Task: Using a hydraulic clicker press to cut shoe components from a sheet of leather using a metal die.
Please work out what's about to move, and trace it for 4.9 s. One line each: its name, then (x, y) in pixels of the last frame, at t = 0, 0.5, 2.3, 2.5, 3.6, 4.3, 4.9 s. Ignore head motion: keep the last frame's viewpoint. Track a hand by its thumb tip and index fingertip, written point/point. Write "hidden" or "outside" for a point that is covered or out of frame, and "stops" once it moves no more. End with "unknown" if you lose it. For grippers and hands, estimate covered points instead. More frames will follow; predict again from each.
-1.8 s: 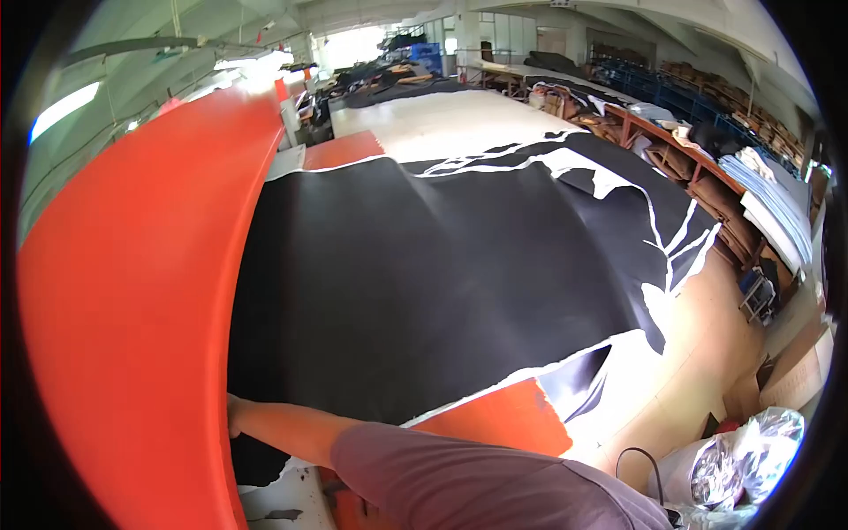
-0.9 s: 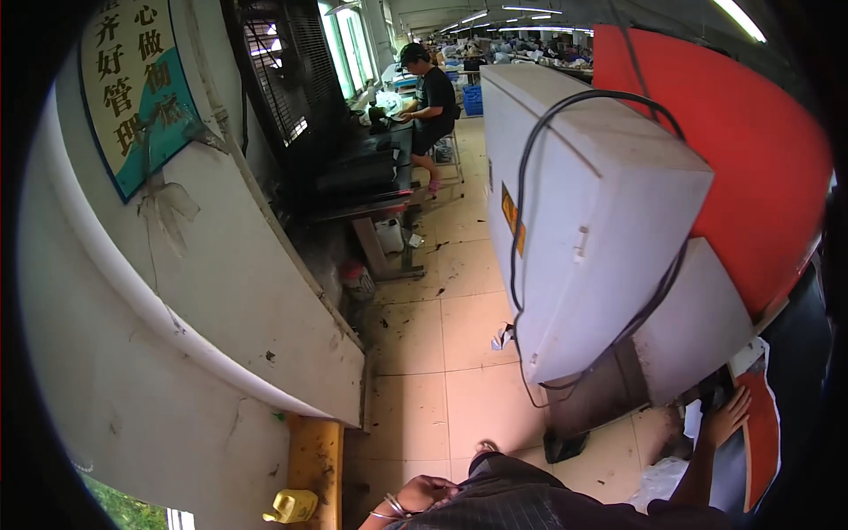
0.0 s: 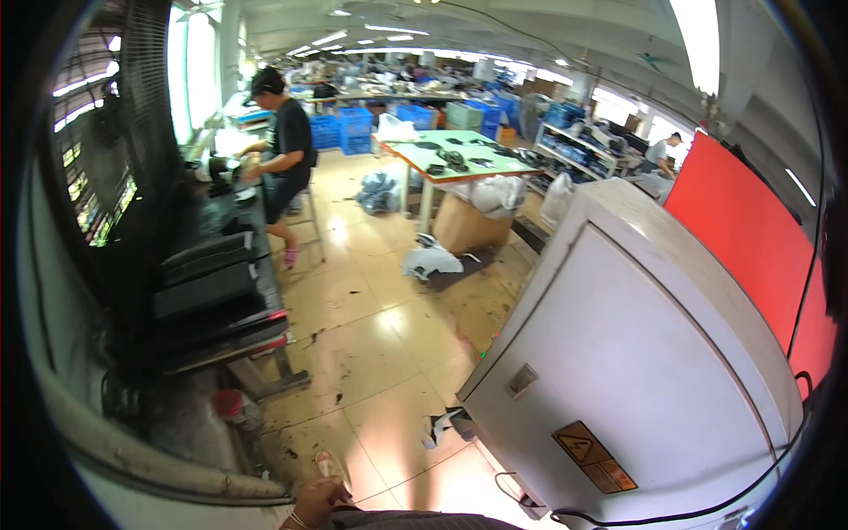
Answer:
left hand: (339, 487)/(350, 491) (249, 295)/(267, 301) unknown
right hand: (582, 476)/(585, 463) (414, 410)/(422, 405) (627, 228)/(636, 235) (624, 227)/(628, 235) (636, 329)/(646, 337) (669, 227)/(679, 237) (663, 220)/(663, 225)

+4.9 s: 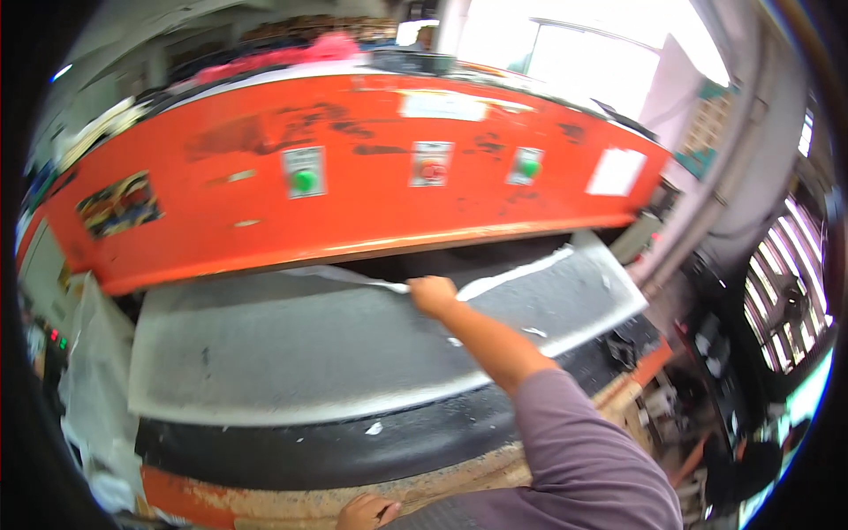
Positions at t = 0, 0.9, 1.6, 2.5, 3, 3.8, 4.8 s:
black leather sheet with white edges: (444, 265) (392, 325) (433, 324) (448, 337) (440, 321) (433, 344) (430, 333)
metal cutting die: (620, 350) (620, 350) hidden (600, 363) (575, 367) (603, 370) (259, 364)
left hand: (401, 510)/(397, 506) (328, 396)/(322, 390) (447, 433)/(443, 443) (423, 409)/(421, 417) (427, 403)/(422, 408) (315, 395)/(312, 385) (243, 388)/(239, 366)
right hand: (414, 291)/(412, 290) (575, 315)/(569, 319) (614, 271)/(614, 275) (604, 379)/(599, 343) (597, 365)/(602, 348) (614, 363)/(611, 363) (280, 406)/(281, 356)

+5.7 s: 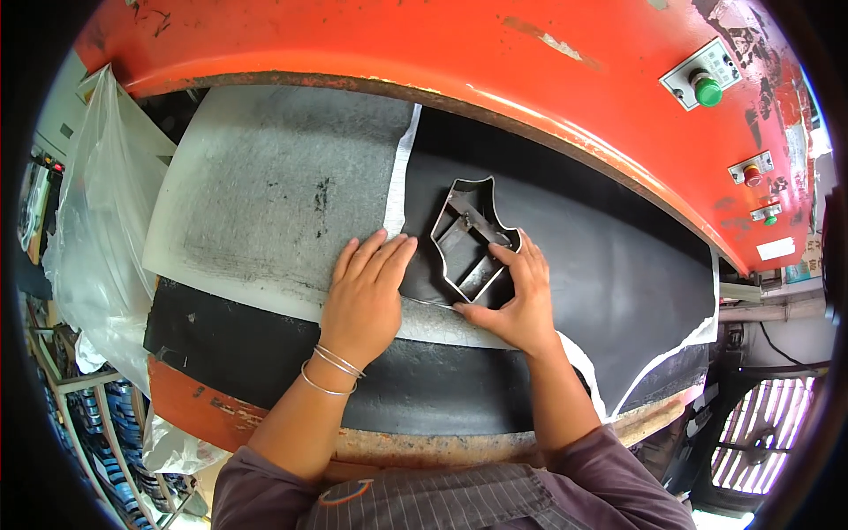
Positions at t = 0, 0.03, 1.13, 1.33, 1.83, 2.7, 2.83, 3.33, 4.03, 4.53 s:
metal cutting die: (472, 238) (474, 239) hidden hidden hidden hidden (531, 247) (516, 295) (518, 467) (590, 367)
left hand: (390, 282)/(415, 254) (390, 282)/(414, 249) (665, 231)/(659, 224) (716, 155)/(688, 173) (519, 370)/(500, 364) (543, 404)/(517, 410) (531, 440)/(509, 442) (441, 370)/(429, 329) (485, 451)/(502, 436) (376, 445)/(354, 433)
right hand: (468, 307)/(498, 249) (466, 308)/(497, 249) (729, 190)/(733, 200) (782, 226)/(785, 225) (559, 374)/(553, 324) (550, 421)/(566, 399) (560, 455)/(562, 416) (482, 361)/(508, 285) (500, 484)/(494, 438) (563, 386)/(569, 330)

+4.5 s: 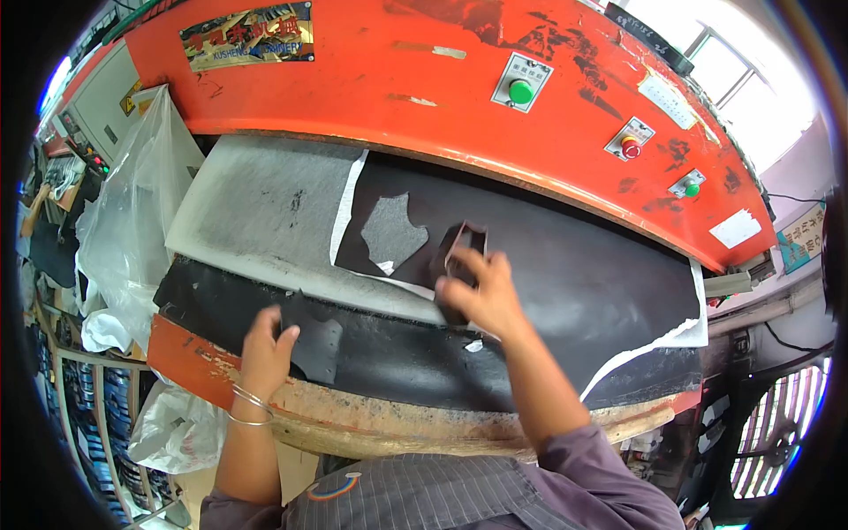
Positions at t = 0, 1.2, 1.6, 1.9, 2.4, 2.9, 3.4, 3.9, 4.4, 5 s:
metal cutting die: (460, 272) (463, 245) (463, 245) (463, 245) (463, 245) (453, 317) (412, 380) (494, 306) (519, 285) (545, 267)
black cut leather piece: (313, 344) (297, 382) (297, 382) (297, 382) (297, 382) (297, 382) (297, 382) hidden hidden hidden
black cut leather piece: hidden hidden hidden hidden hidden hidden hidden (335, 360) (379, 324) (379, 324)
left hand: (295, 322)/(282, 303) (462, 193)/(463, 176) (509, 232)/(485, 240) (429, 373)/(417, 376) (415, 421)/(405, 421) (405, 348)/(401, 306) (377, 355)/(393, 347) (309, 328)/(295, 308) (470, 309)/(473, 260) (503, 224)/(504, 211)
right hand: (440, 291)/(453, 255) (695, 243)/(708, 235) (679, 247)/(697, 241) (438, 406)/(444, 371) (434, 338)/(462, 299) (428, 362)/(444, 311) (408, 413)/(404, 368) (470, 329)/(484, 297) (502, 338)/(527, 290) (690, 261)/(703, 242)

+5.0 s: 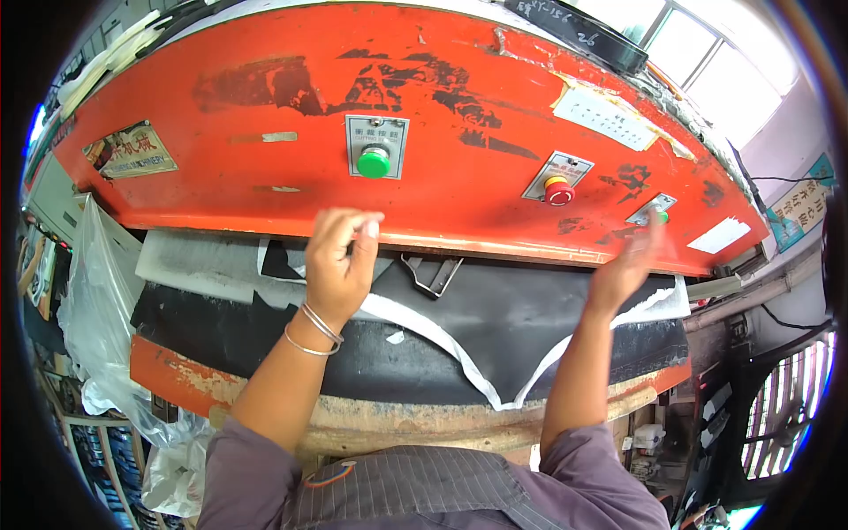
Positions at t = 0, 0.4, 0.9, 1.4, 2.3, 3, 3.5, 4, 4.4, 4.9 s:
metal cutting die: (432, 272) (433, 270) (434, 269) (436, 268) (509, 270) (507, 266) (523, 251) (523, 251) (523, 251) (489, 246)
left hand: (377, 234)/(378, 221) (404, 292)/(390, 303) (408, 406)/(404, 403) (419, 361)/(413, 329) (339, 314)/(298, 268) (463, 294)/(454, 249) (440, 155)/(425, 171) (445, 395)/(440, 392) (442, 413)/(436, 412) (437, 281)/(438, 269)
right hand: (632, 239)/(651, 215) (588, 266)/(617, 242) (427, 425)/(421, 402) (425, 314)/(435, 264) (494, 295)/(499, 263) (501, 319)/(516, 262) (681, 183)/(707, 188) (461, 414)/(458, 389) (482, 362)/(484, 328) (461, 295)/(471, 259)

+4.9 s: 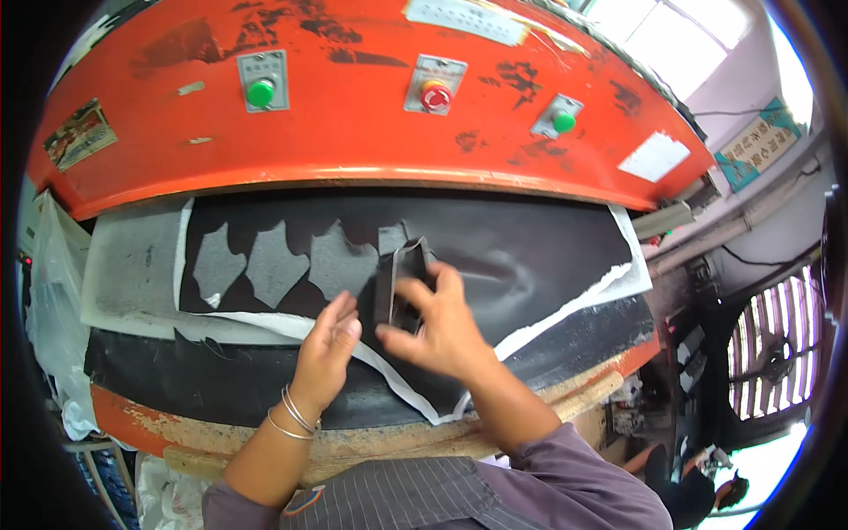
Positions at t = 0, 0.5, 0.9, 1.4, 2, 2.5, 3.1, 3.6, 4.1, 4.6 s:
metal cutting die: (404, 289) (467, 273) (486, 265) (489, 272) (506, 265) (506, 265) (506, 265) (504, 223) (537, 321) (544, 226)
cut leather piece with white backing: hidden (391, 310) (398, 311) (285, 396) (293, 363) stops
left hand: (354, 327)/(357, 306) (364, 322)/(344, 291) (376, 319)/(356, 317) (270, 415)/(239, 409) (267, 294)/(252, 283) (432, 372)/(418, 374) (472, 413)/(457, 409) (459, 260)/(448, 252) (481, 308)/(499, 305) (490, 276)/(477, 245)
right hand: (387, 336)/(394, 290) (447, 311)/(453, 274) (479, 307)/(487, 261) (484, 312)/(492, 274) (581, 251)/(599, 213) (520, 362)/(523, 328) (498, 412)/(489, 392) (477, 263)/(478, 229) (529, 355)/(505, 325) (524, 256)/(525, 221)

